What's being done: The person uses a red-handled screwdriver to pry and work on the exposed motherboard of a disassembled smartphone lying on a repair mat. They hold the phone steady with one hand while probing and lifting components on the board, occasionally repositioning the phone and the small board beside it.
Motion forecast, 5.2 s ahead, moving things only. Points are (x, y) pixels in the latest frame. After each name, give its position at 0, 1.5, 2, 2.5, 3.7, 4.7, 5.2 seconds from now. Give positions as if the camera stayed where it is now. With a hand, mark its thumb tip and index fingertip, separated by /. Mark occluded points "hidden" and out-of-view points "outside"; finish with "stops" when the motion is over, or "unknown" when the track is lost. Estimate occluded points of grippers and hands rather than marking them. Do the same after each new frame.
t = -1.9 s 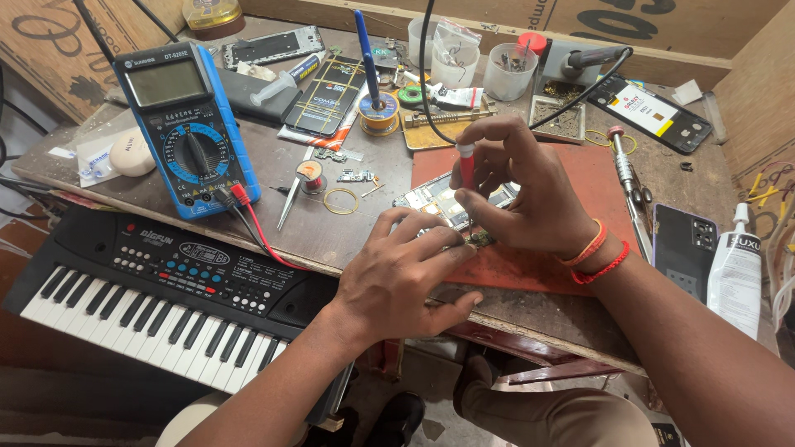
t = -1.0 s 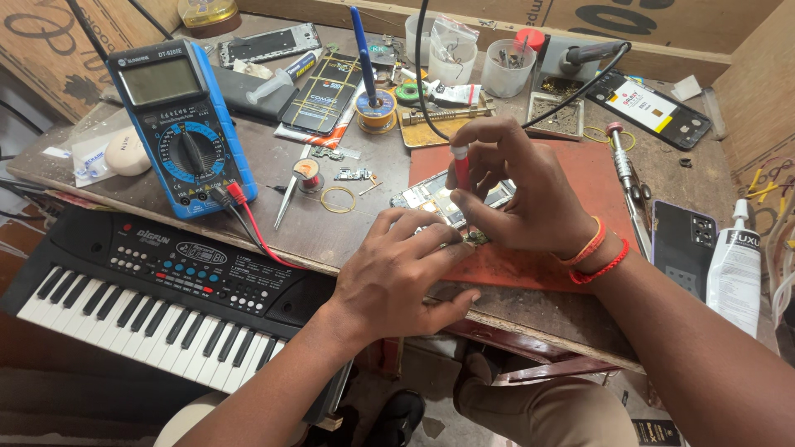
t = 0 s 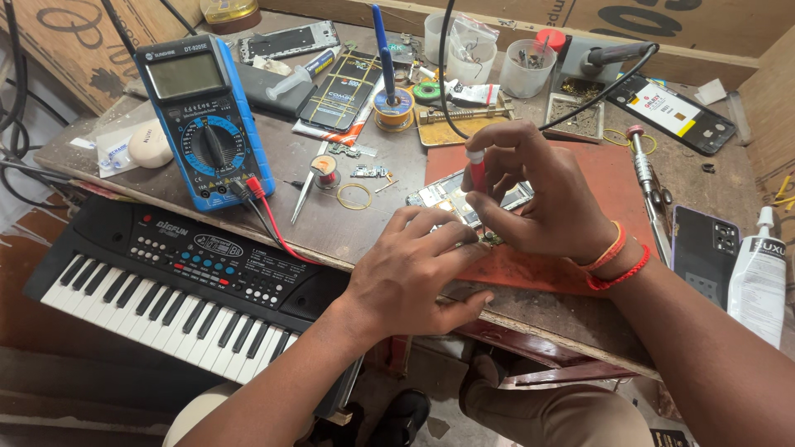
red-handled screwdriver: (479, 185) (503, 158) (497, 169) (491, 174) stops
right hand: (472, 195)/(480, 145) (491, 167)/(517, 114) (488, 178)/(506, 127) (485, 183)/(495, 134) (481, 184)/(493, 136) (476, 188)/(486, 140) (479, 184)/(491, 135)

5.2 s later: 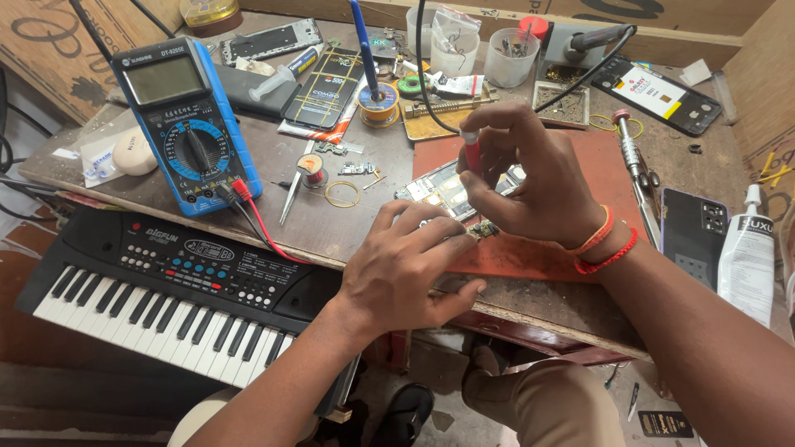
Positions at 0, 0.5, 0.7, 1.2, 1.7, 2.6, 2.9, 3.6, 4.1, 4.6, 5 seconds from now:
red-handled screwdriver: (475, 168) (481, 161) (485, 152) (481, 155) (478, 161) (476, 163) (481, 162) (480, 164) (486, 161) (506, 145) (505, 148)
left hand: (476, 287)/(470, 241) (477, 285)/(469, 244) (478, 285)/(467, 244) (479, 289)/(470, 248) (480, 286)/(470, 242) (475, 286)/(468, 244) (478, 285)/(470, 245) (481, 285)/(473, 239) (488, 283)/(473, 244) (482, 279)/(481, 226) (470, 277)/(468, 223)
right hand: (467, 176)/(476, 126) (472, 167)/(484, 116) (476, 155)/(492, 107) (471, 164)/(487, 113) (467, 166)/(480, 116) (467, 170)/(478, 123) (471, 167)/(485, 117) (470, 170)/(480, 125) (479, 167)/(486, 122) (495, 147)/(521, 105) (494, 150)/(518, 110)

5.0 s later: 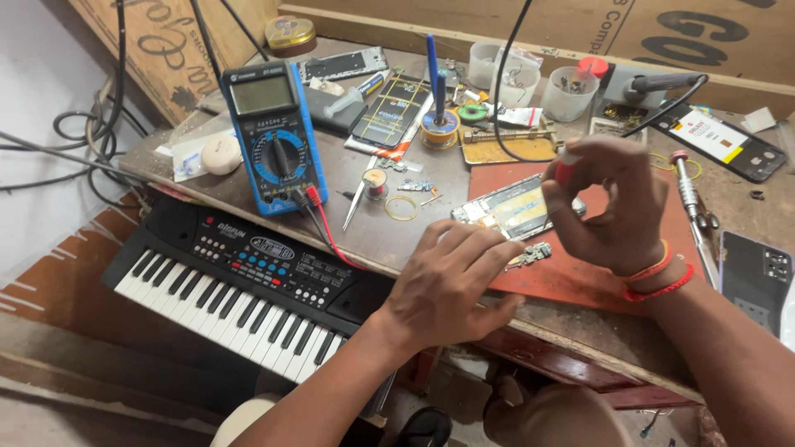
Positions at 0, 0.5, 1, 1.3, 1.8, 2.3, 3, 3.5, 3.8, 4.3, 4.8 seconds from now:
red-handled screwdriver: (560, 179) (550, 188) (543, 189) (544, 186) (534, 174) (541, 165) (537, 163) (535, 165) (533, 164) (540, 158) (543, 159)
left hand: (515, 300)/(518, 247) (519, 291)/(517, 253) (519, 286)/(507, 259) (522, 283)/(514, 253) (517, 279)/(505, 253) (514, 275)/(503, 250) (515, 278)/(504, 254) (515, 282)/(503, 254) (514, 281)/(503, 255) (516, 280)/(510, 227) (517, 277)/(501, 223)
right hand: (548, 180)/(578, 143) (538, 188)/(556, 155) (533, 189)/(549, 155) (534, 188)/(551, 151) (522, 175)/(541, 138) (519, 154)/(537, 114) (517, 159)/(535, 118) (517, 165)/(533, 124) (516, 166)/(533, 123) (523, 154)/(542, 115) (528, 153)/(550, 114)

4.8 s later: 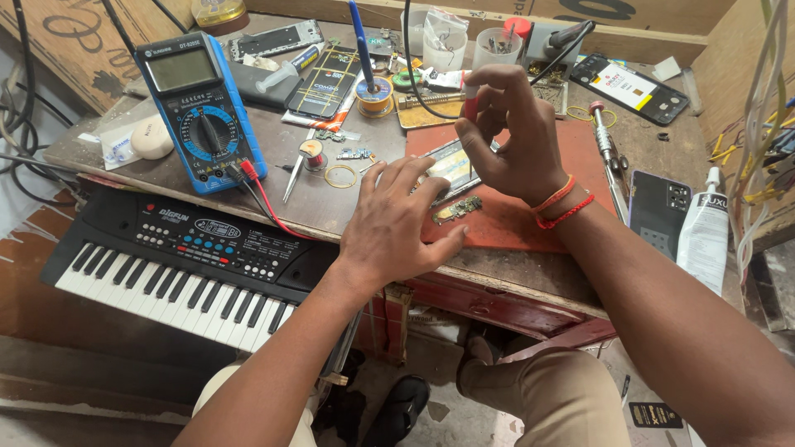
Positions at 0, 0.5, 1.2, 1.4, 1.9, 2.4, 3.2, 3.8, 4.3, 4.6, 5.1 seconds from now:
red-handled screwdriver: (470, 117) (471, 118) (465, 122) (463, 125) (462, 125) (462, 129) (460, 130) (460, 132) stops
opened smartphone with exposed motherboard: (453, 169) (451, 168) (449, 176) (448, 178) (447, 179) stops
left hand: (461, 234)/(443, 184) (462, 236)/(436, 181) (462, 235)/(435, 186) (461, 232)/(437, 180) (440, 218)/(426, 159) (443, 217)/(429, 163) (449, 215)/(423, 178) (451, 213)/(422, 184) (453, 215)/(424, 189) stops
right hand: (457, 113)/(469, 72) (456, 112)/(469, 70) (447, 118)/(459, 71) (443, 121)/(455, 73) (442, 124)/(454, 74) (452, 130)/(468, 87) (453, 137)/(479, 87) (452, 140)/(478, 95) (450, 143)/(473, 99) stops

